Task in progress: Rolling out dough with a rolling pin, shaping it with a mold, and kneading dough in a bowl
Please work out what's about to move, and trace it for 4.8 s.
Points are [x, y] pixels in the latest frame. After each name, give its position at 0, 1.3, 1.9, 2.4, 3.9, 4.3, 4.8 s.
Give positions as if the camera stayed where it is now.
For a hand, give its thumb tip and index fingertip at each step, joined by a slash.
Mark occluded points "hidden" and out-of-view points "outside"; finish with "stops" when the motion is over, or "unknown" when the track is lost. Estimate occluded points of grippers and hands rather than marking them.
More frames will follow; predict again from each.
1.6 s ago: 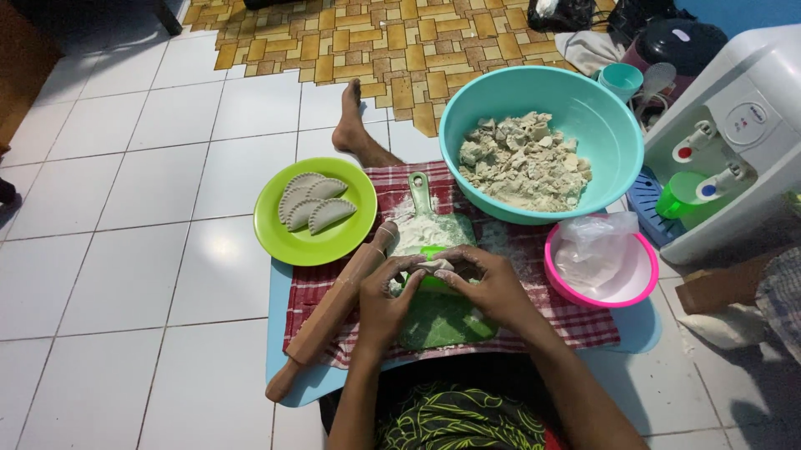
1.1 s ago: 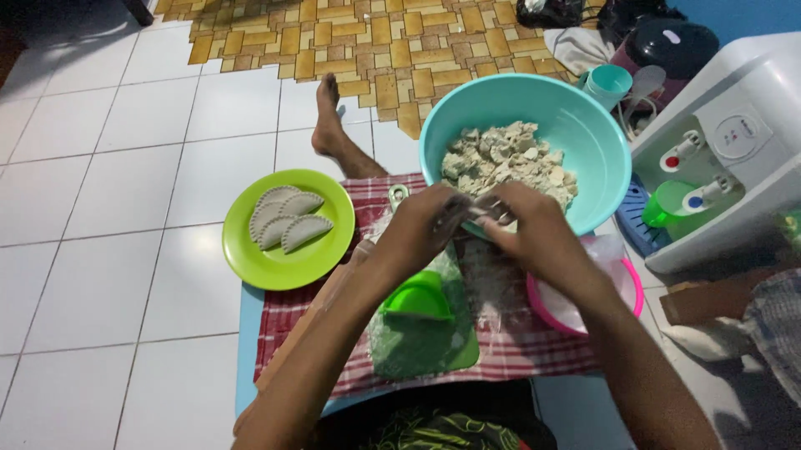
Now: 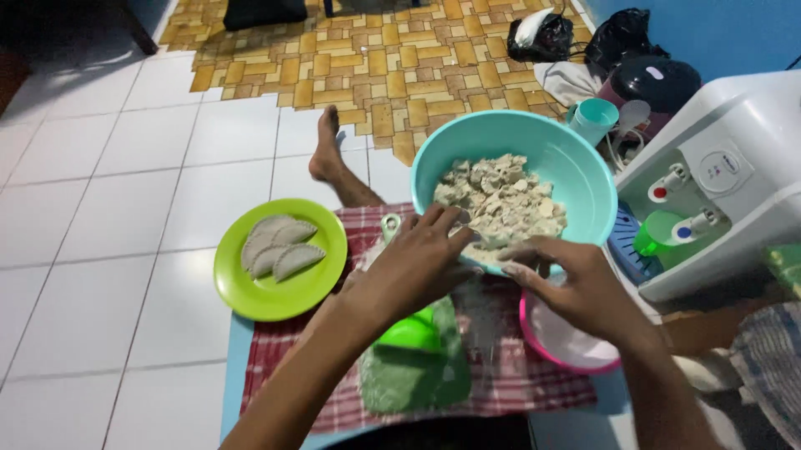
green plastic dumpling mold: [411, 330] [411, 330] [411, 330] [411, 330] [411, 330] [396, 323] [398, 326]
left hand: [452, 274]/[466, 238] [394, 361]/[376, 327] [385, 360]/[368, 327] [385, 362]/[367, 326] [382, 360]/[364, 329] [379, 362]/[370, 322] [374, 369]/[374, 333]
right hand: [510, 271]/[509, 260] [443, 440]/[426, 439] [493, 433]/[484, 435] outside [444, 358]/[418, 352] [410, 317]/[408, 294] [407, 320]/[400, 303]

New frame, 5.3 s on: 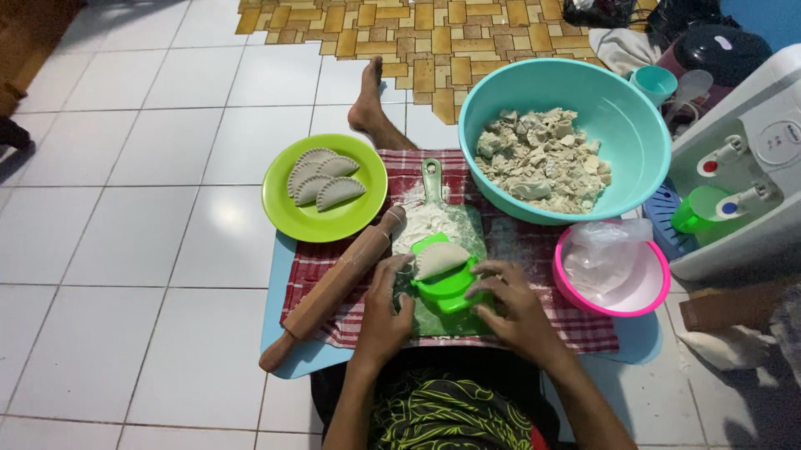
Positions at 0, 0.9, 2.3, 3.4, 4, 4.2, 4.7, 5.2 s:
green plastic dumpling mold: [444, 280] [452, 291] [450, 290] [450, 290] [450, 290] [450, 290] [450, 290] [459, 290]
crimped half-moon dumpling: [441, 259] [441, 260] [448, 246] [442, 249] [328, 211] stops
left hand: [406, 292]/[414, 250] [443, 284]/[428, 240] [441, 268]/[439, 240] [428, 248]/[419, 229] [308, 202]/[305, 184] [301, 198]/[297, 179] [333, 199]/[327, 182] [458, 271]/[453, 244]
right hand: [472, 306]/[467, 294] [457, 270]/[453, 244] [459, 258]/[462, 243] [447, 251]/[453, 220] [335, 200]/[327, 180] [335, 198]/[330, 180] [384, 212]/[374, 202] [465, 262]/[459, 252]

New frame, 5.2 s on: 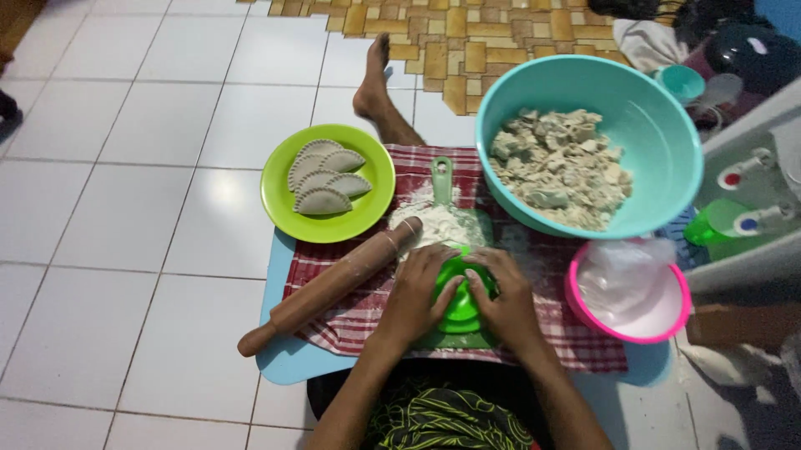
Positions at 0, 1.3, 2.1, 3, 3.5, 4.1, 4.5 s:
lump of dough scraps: hidden [558, 146] [558, 124] [554, 117] stops
left hand: [462, 282]/[458, 253] [559, 146]/[564, 142] [551, 125]/[552, 126] [548, 119]/[549, 119] [542, 121]/[542, 118] stops
right hand: [470, 273]/[463, 261] [564, 226]/[552, 199] [586, 169]/[570, 141] [568, 207]/[541, 192] [578, 196]/[556, 205] [583, 194]/[567, 197] [572, 211]/[550, 194]

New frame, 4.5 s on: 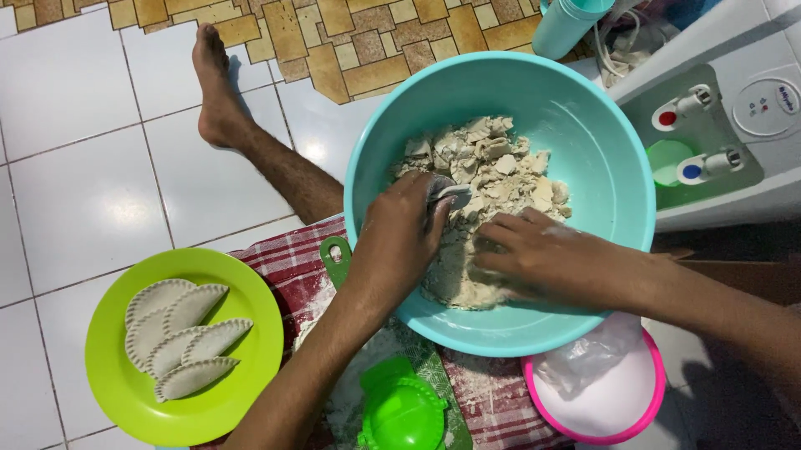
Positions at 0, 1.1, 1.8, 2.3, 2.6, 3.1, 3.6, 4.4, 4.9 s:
lump of dough scraps: [449, 194] [448, 194] [460, 196] [467, 201] [472, 199] [467, 205] [485, 193] [490, 191] [419, 164]
left hand: [441, 207]/[445, 195] [440, 206]/[438, 194] [447, 204]/[453, 200] [444, 221]/[468, 190] [446, 229]/[473, 186] [474, 222]/[476, 187] [488, 243]/[476, 167] [493, 240]/[482, 164] [444, 183]/[418, 141]
right hand: [510, 282]/[477, 263] [511, 291]/[490, 295] [517, 239]/[504, 217] [535, 191]/[505, 166] [507, 224]/[488, 201] [500, 208]/[466, 188] [509, 177]/[481, 180] [509, 199]/[475, 170] [479, 253]/[462, 246]

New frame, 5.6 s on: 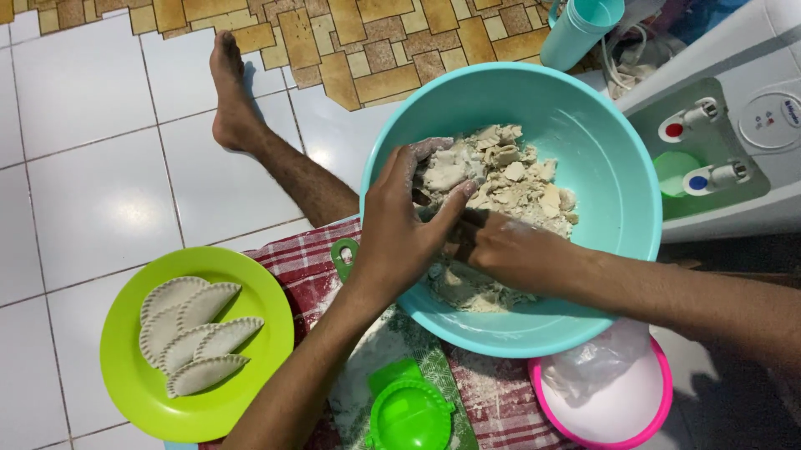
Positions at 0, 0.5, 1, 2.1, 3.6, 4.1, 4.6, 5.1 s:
lump of dough scraps: [448, 170] [452, 173] [458, 175] [466, 177] [475, 186] [480, 186] [474, 186] [488, 159]
left hand: [469, 191]/[446, 149] [476, 192]/[452, 150] [474, 196]/[448, 154] [475, 197]/[458, 155] [486, 212]/[468, 160] [468, 189]/[479, 167] [495, 218]/[472, 153] [461, 186]/[458, 157]
right hand: [495, 254]/[491, 255] [490, 247]/[486, 253] [501, 176]/[491, 162] [481, 199]/[483, 175] [500, 180]/[465, 190] [489, 195]/[478, 204] [491, 185]/[474, 207] [505, 155]/[487, 160]

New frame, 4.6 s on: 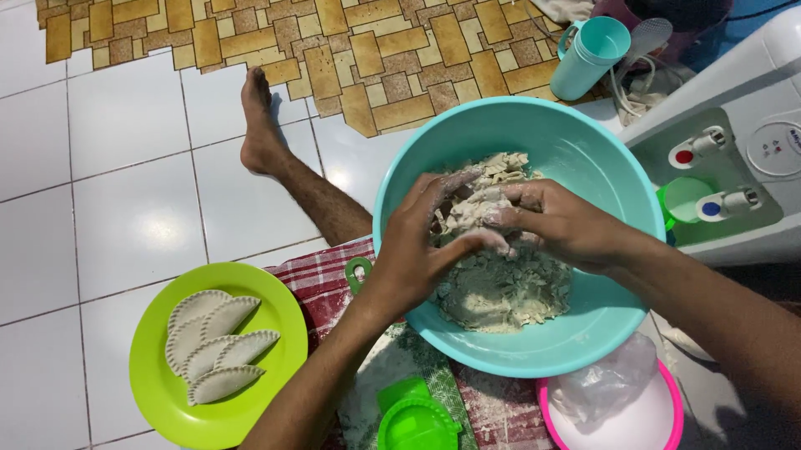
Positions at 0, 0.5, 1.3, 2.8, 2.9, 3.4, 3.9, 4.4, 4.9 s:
green plastic dumpling mold: [416, 421] [416, 421] [416, 421] outside outside outside [325, 335] [322, 363] outside
lump of dough scraps: [478, 210] [492, 185] [477, 212] outside outside outside outside outside outside
left hand: [496, 241]/[476, 180] [464, 210]/[462, 183] [480, 224]/[466, 210] outside outside outside [300, 308]/[295, 299] [297, 344]/[288, 332] outside
right hand: [495, 209]/[479, 229] [508, 182]/[492, 185] [495, 200]/[478, 225] outside outside outside/[389, 444] [343, 348]/[351, 298] [373, 381]/[362, 323] outside

